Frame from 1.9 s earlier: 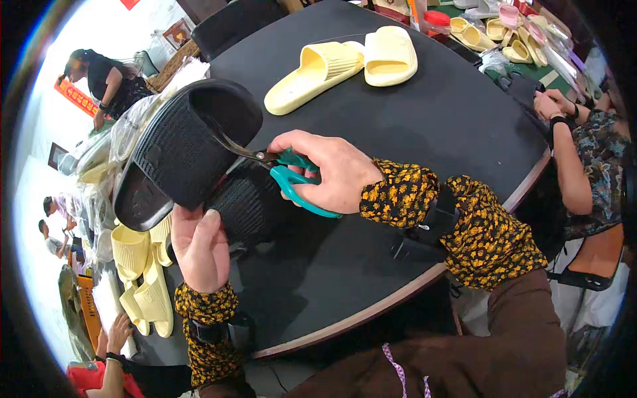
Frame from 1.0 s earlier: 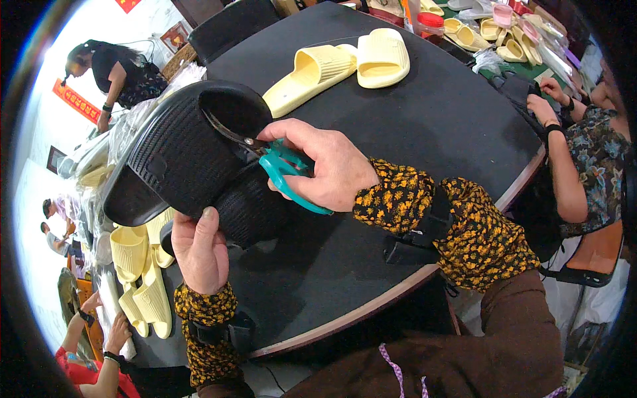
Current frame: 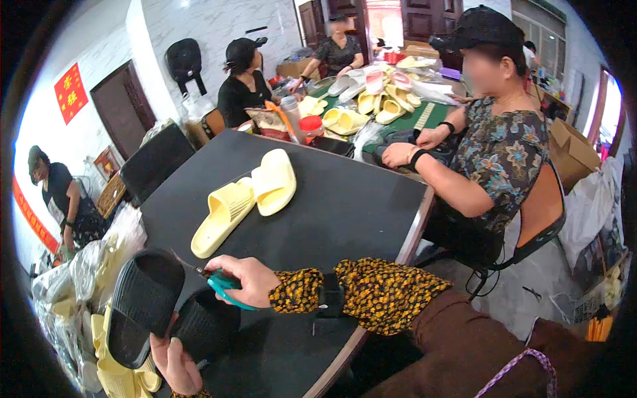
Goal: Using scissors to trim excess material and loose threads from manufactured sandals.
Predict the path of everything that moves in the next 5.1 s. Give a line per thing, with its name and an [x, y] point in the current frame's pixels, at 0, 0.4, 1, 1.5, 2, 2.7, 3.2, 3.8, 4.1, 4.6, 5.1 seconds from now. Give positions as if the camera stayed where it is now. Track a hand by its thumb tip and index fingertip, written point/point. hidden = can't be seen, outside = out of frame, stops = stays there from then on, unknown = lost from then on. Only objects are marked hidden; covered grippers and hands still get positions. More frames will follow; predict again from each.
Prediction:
teal-handled scissors: [214, 281] [214, 270] [211, 276] [210, 267] [234, 248] [249, 231] [255, 213] [249, 206] [254, 198] [248, 215] [234, 270]
black slide sandal: [144, 301] [151, 298] [158, 302] [154, 303] [174, 282] [173, 292] [168, 288] [212, 302] [221, 289] [236, 296] [238, 326]
black slide sandal: [204, 326] [204, 326] [204, 326] [204, 326] [204, 326] [210, 327] [211, 342] [222, 397] [223, 366] [234, 374] [243, 378]
left hand: [175, 340]/[160, 315] [173, 342]/[160, 320] [179, 348]/[168, 327] [183, 351]/[170, 324] [192, 349]/[169, 318] [186, 332]/[181, 325] [207, 352]/[199, 332] [190, 395]/[193, 390] [194, 381]/[198, 371] [211, 384]/[219, 378] [228, 387]/[234, 383]
right hand: [221, 291]/[208, 267] [217, 286]/[211, 257] [213, 295]/[204, 262] [209, 292]/[202, 253] [224, 259]/[224, 236] [237, 242]/[243, 225] [243, 222]/[245, 204] [247, 222]/[238, 203] [252, 213]/[244, 196] [249, 233]/[239, 216] [240, 284]/[228, 265]

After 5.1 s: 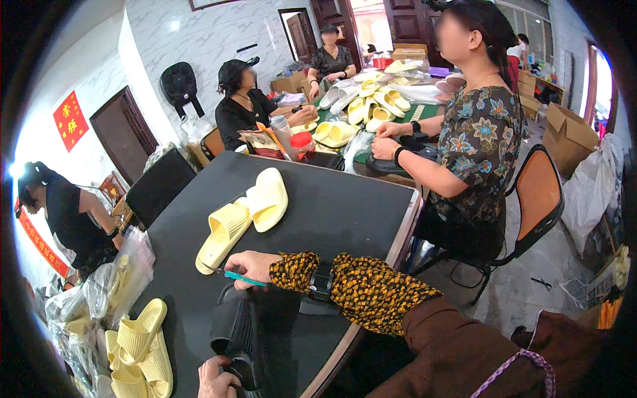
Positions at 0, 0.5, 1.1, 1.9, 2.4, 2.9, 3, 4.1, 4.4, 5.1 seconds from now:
teal-handled scissors: [233, 276] [238, 251] [240, 248] [240, 254] [240, 266] [239, 269] [240, 271] [233, 276] [243, 267] [241, 271]
left hand: [229, 385]/[234, 381] outside/[165, 374] outside/[159, 394] outside/[99, 379] unknown
right hand: [238, 288]/[228, 273] [235, 263]/[234, 251] [237, 259]/[238, 248] [238, 263]/[239, 249] [241, 277]/[236, 261] [242, 282]/[236, 263] [241, 283]/[235, 265] [240, 286]/[234, 267] [248, 278]/[242, 260] [245, 281]/[238, 264]

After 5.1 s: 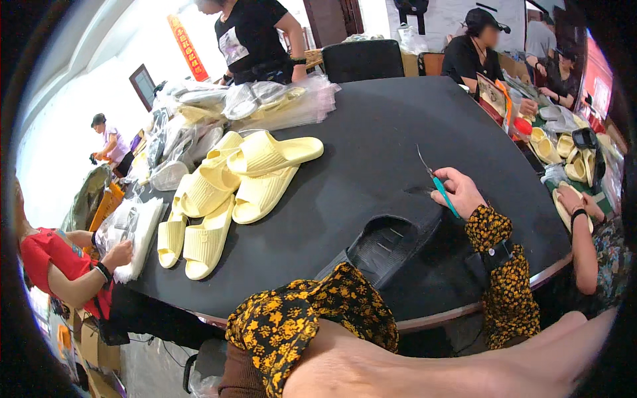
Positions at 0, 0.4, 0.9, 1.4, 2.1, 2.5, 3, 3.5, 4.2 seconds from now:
teal-handled scissors: [438, 184] [445, 184] [446, 185] [447, 181] [422, 185] [424, 187] stops
right hand: [435, 195]/[438, 177] [440, 196]/[442, 178] [444, 196]/[445, 178] [443, 192]/[444, 175] [422, 197]/[424, 178] [421, 197]/[425, 178] [423, 198]/[427, 181] [423, 197]/[426, 178] [425, 193]/[430, 177]

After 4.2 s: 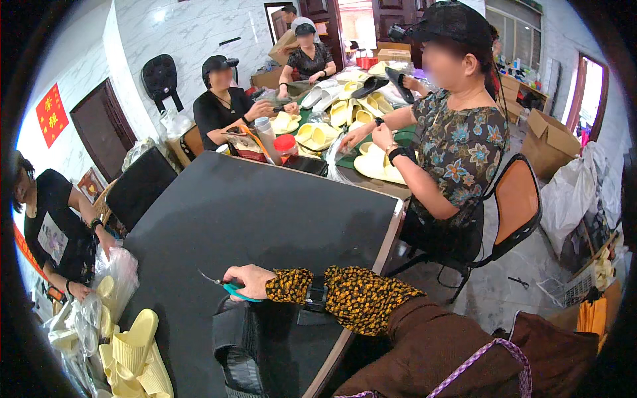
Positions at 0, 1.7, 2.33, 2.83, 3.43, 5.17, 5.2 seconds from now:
teal-handled scissors: [229, 288] [242, 261] [237, 269] [233, 274] [233, 269] [236, 281] [234, 277]
yellow slide sandal: [134, 341] [134, 341] [138, 336] [136, 337] [219, 271] stops
yellow slide sandal: [109, 358] [109, 358] [118, 366] [127, 372] [195, 298] stops
yellow slide sandal: outside outside outside outside outside [136, 356] [133, 350]
left hand: outside [237, 287]/[227, 275] [121, 363]/[112, 350] [138, 346]/[128, 347] [206, 345]/[191, 328] [129, 374]/[139, 375] [128, 371]/[137, 373]
right hand: [232, 297]/[226, 279] [238, 276]/[230, 253] [235, 281]/[230, 262] [231, 285]/[225, 267] [231, 282]/[227, 262] [234, 291]/[229, 273] [234, 290]/[228, 273]

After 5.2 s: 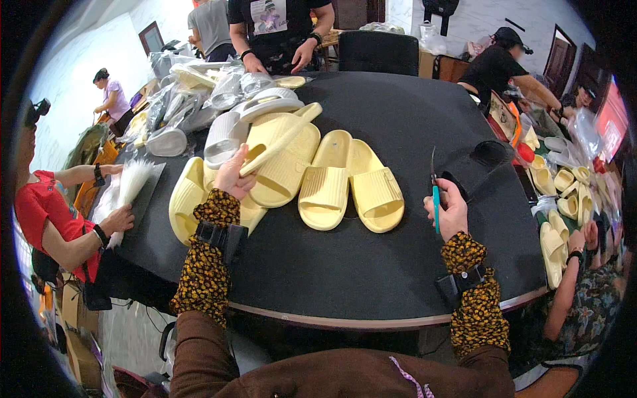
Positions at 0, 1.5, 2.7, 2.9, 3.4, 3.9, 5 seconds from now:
teal-handled scissors: [436, 192] [443, 189] [426, 191] [424, 192] [412, 188] [417, 186] [424, 184]
yellow slide sandal: [281, 139] [396, 133] [324, 119] [322, 118] stops
white slide sandal: [226, 138] [226, 138] [226, 138] [418, 93] [376, 83] [381, 85] [437, 155]
white slide sandal: [271, 102] [271, 102] [271, 102] [394, 102] [371, 98] [362, 111] [381, 154]
left hand: [244, 146]/[249, 155] [357, 119]/[365, 126] [336, 117]/[334, 100] [379, 107]/[381, 93] [381, 98]/[382, 86] [377, 99]/[373, 97] [384, 188]/[381, 185]
right hand: [426, 199]/[433, 185] [432, 196]/[443, 180] [419, 195]/[431, 178] [417, 194]/[429, 177] [412, 196]/[422, 178] [413, 193]/[425, 175] [417, 192]/[426, 171]

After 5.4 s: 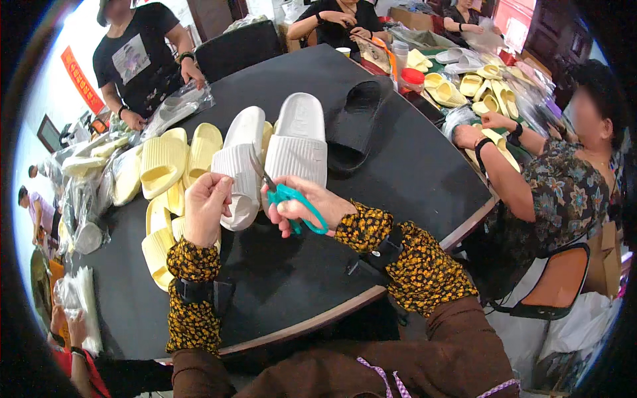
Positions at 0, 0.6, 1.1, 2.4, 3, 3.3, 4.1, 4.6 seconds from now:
teal-handled scissors: [281, 195] [273, 212] [277, 206] [298, 179] [321, 148] [334, 141] [314, 146] [312, 150]
left hand: [227, 179]/[232, 183] [225, 178]/[230, 182] [224, 179]/[228, 182] [182, 383]/[185, 384] [218, 378]/[220, 376] [217, 326]/[220, 313] [266, 157]/[275, 139] [273, 175]/[275, 164]
right hand: [278, 208]/[266, 192] [271, 219]/[261, 219] [275, 214]/[268, 215] [293, 177]/[280, 173] [318, 154]/[307, 144] [328, 154]/[321, 139] [305, 154]/[301, 141] [305, 156]/[301, 142]

